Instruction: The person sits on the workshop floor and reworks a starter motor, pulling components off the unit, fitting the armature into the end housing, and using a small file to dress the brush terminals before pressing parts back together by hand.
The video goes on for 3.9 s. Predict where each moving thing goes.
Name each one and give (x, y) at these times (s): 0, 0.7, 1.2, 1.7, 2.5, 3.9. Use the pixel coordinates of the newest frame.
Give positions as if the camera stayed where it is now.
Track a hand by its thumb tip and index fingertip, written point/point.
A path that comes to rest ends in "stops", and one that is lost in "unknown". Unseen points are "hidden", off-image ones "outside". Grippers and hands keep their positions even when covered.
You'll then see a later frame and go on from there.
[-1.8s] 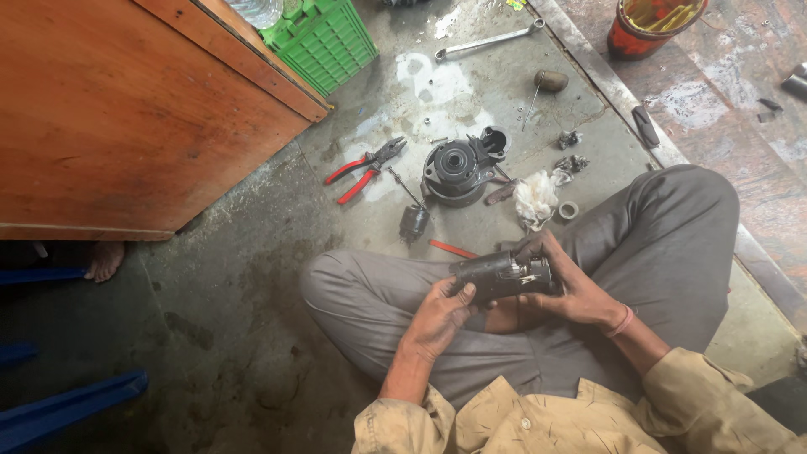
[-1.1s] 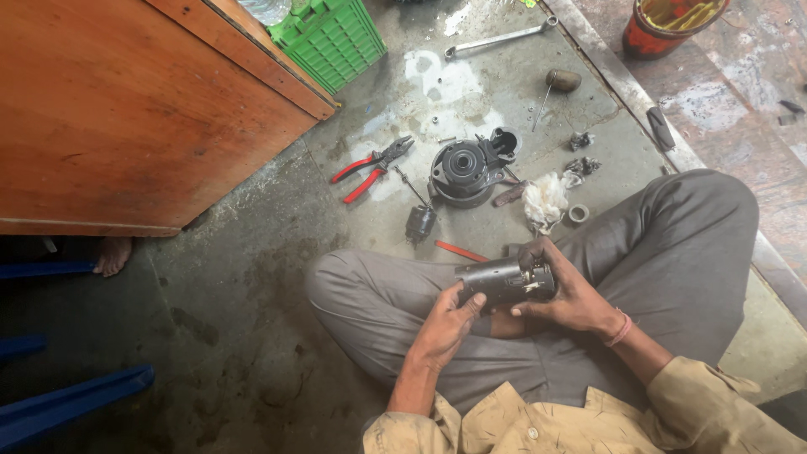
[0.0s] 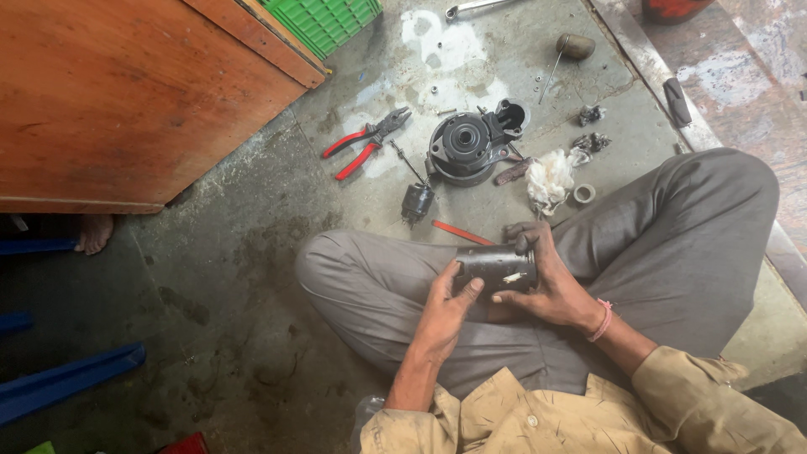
black cylindrical motor housing with armature: (496, 269) (496, 261) (519, 245) (558, 259) (495, 248) (503, 248)
left hand: (479, 281)/(471, 257) (491, 285)/(483, 257) (544, 282)/(484, 217) (595, 285)/(553, 227) (482, 231)/(497, 221) (510, 238)/(522, 229)
right hand: (494, 300)/(514, 239) (492, 284)/(507, 236) (544, 240)/(517, 220) (598, 208)/(539, 217) (511, 277)/(529, 238) (519, 248)/(557, 217)

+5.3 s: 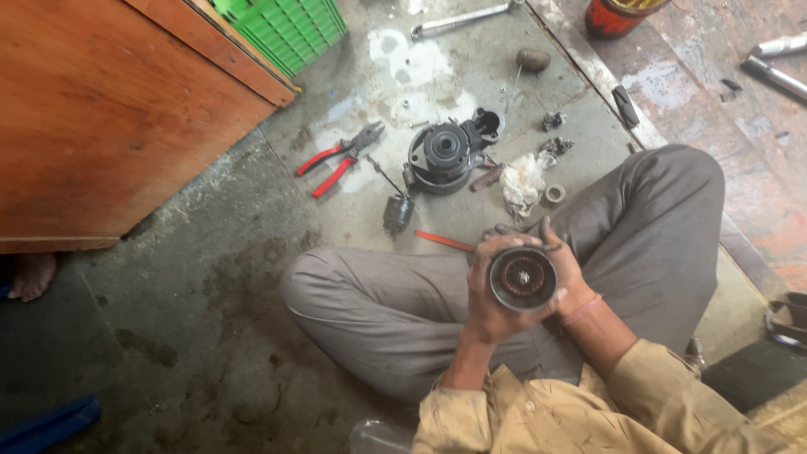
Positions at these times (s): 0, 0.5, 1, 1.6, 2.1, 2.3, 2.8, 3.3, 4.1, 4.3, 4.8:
black cylindrical motor housing with armature: (522, 277) (522, 254) (524, 270) (498, 261) (352, 199) (350, 192) (353, 228) (356, 230) (349, 232) stops
small greasy cotton wad: (546, 159) (546, 159) (546, 159) (546, 159) (546, 159) (546, 159) (546, 159) (546, 159) (546, 159) (552, 153) (556, 141)
left hand: (567, 295)/(518, 240) (562, 278)/(525, 227) (559, 283)/(511, 238) (529, 275)/(493, 235) (379, 197)/(335, 175) (361, 212)/(341, 172) (358, 245)/(330, 197) (363, 242)/(329, 203) (513, 232)/(497, 212) (536, 210)/(523, 182) (531, 211)/(526, 182)
right hand: (547, 206)/(509, 228) (559, 204)/(495, 214) (560, 219)/(500, 226) (541, 213)/(480, 220) (496, 223)/(461, 237) (494, 227)/(461, 238) (490, 230)/(464, 241) (545, 174)/(545, 164) (553, 136)/(558, 125) (552, 145)/(549, 131) (548, 129)/(550, 120)

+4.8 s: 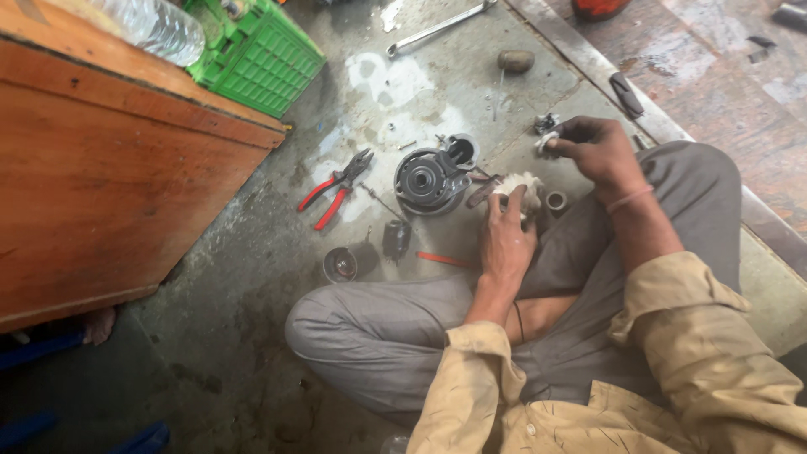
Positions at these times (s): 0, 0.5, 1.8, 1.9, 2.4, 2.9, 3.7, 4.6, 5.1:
small black solenoid: (396, 237) (400, 227) (424, 262) (451, 266) (475, 251) (487, 253) (487, 259) (489, 265) (484, 269)
small greasy cotton wad: (547, 145) (532, 151) (510, 179) (502, 202) hidden hidden hidden (486, 255) (488, 275)
left hand: (534, 217)/(524, 187) (402, 235)/(383, 218) (439, 273)/(419, 239) (434, 259)/(443, 239) (443, 234)/(475, 230) (459, 231)/(481, 226) (466, 230)/(478, 227) (472, 237)/(472, 240) (466, 244)/(468, 244)
right hand: (535, 134)/(537, 123) (530, 144)/(528, 130) (519, 180)/(509, 170) (511, 207)/(501, 199) (489, 261)/(475, 249) (498, 255)/(485, 241) (497, 259)/(484, 250) (503, 264)/(491, 256) (503, 271)/(492, 263)

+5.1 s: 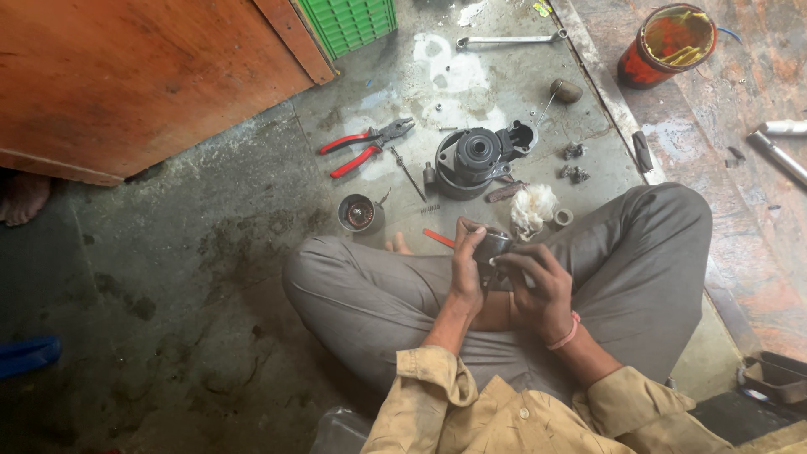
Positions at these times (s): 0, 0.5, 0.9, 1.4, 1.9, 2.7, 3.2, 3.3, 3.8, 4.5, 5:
small black solenoid: (493, 256) (489, 256) (494, 258) (498, 261) (502, 259) (496, 255) (497, 249) (501, 245) (493, 252) (492, 264) (486, 279)
small greasy cotton wad: (493, 262) (491, 265) (490, 267) (508, 242) (507, 250) (491, 255) (507, 240) (503, 244) (483, 263) (517, 258) (511, 276)
left hand: (480, 231)/(481, 231) (476, 231)/(487, 229) (477, 238)/(495, 221) (491, 243)/(498, 214) (488, 238)/(490, 213) (475, 240)/(480, 207) (491, 242)/(492, 208) (494, 245)/(495, 205) (466, 231)/(495, 213) (465, 243)/(493, 248) (468, 249)/(491, 261)
right hand: (510, 261)/(505, 250) (510, 253)/(506, 243) (508, 264)/(501, 255) (517, 255)/(516, 244) (515, 255)/(514, 243) (507, 260)/(502, 248) (516, 250)/(517, 239) (511, 255)/(509, 246) (497, 274)/(492, 263) (522, 265)/(521, 256) (511, 275)/(509, 273)

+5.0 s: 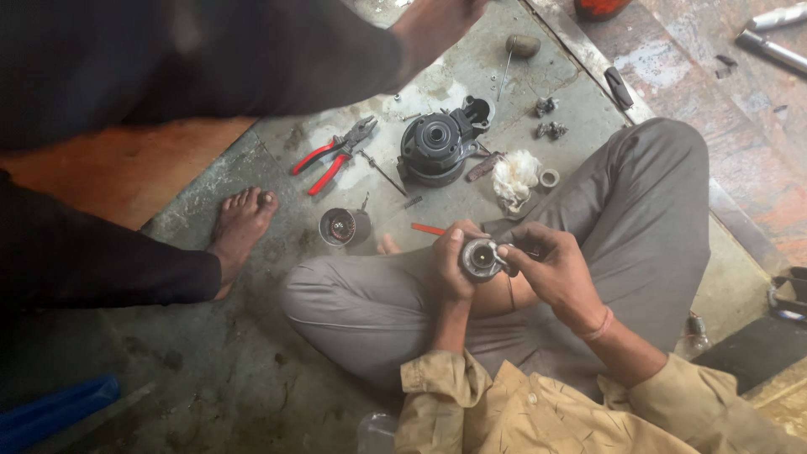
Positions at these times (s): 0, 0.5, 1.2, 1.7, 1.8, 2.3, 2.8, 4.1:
small black solenoid: (480, 259) (485, 264) (502, 283) (497, 288) (497, 288) (510, 290) (510, 291) (495, 299)
small greasy cotton wad: (503, 251) (500, 255) (503, 265) (488, 269) (479, 274) (521, 262) (509, 275) hidden
left hand: (455, 233)/(482, 239) (466, 234)/(471, 225) (478, 241)/(497, 226) (458, 235)/(503, 217) (454, 233)/(503, 216) (465, 241)/(521, 233) (473, 231)/(521, 241) (544, 257)/(564, 258)
right hand: (502, 251)/(500, 249) (506, 254)/(501, 249) (505, 266)/(507, 267) (491, 271)/(492, 261) (481, 274)/(481, 260) (529, 267)/(516, 259) (517, 276)/(505, 263) (486, 297)/(482, 301)

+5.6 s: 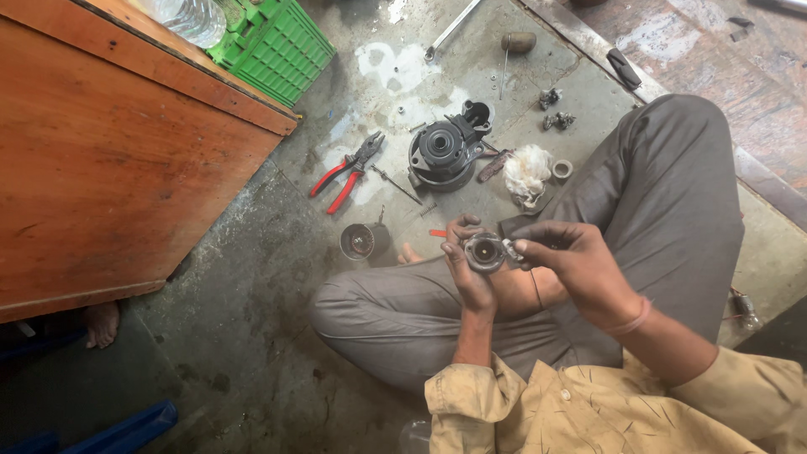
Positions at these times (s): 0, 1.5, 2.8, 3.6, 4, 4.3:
small black solenoid: (485, 252) (497, 268) (497, 293) (516, 276) (439, 254) (421, 249)
small greasy cotton wad: (513, 250) (524, 230) (493, 268) (540, 247) (525, 200) hidden
left hand: (441, 247)/(479, 236) (444, 248)/(499, 252) (471, 260)/(489, 234) (466, 255)/(500, 233) (390, 260)/(418, 242) (416, 243)/(405, 238)
right hand: (525, 247)/(515, 238) (532, 223)/(523, 216) (499, 269)/(493, 260) (547, 244)/(544, 237) (528, 201)/(524, 194) (503, 207)/(499, 195)

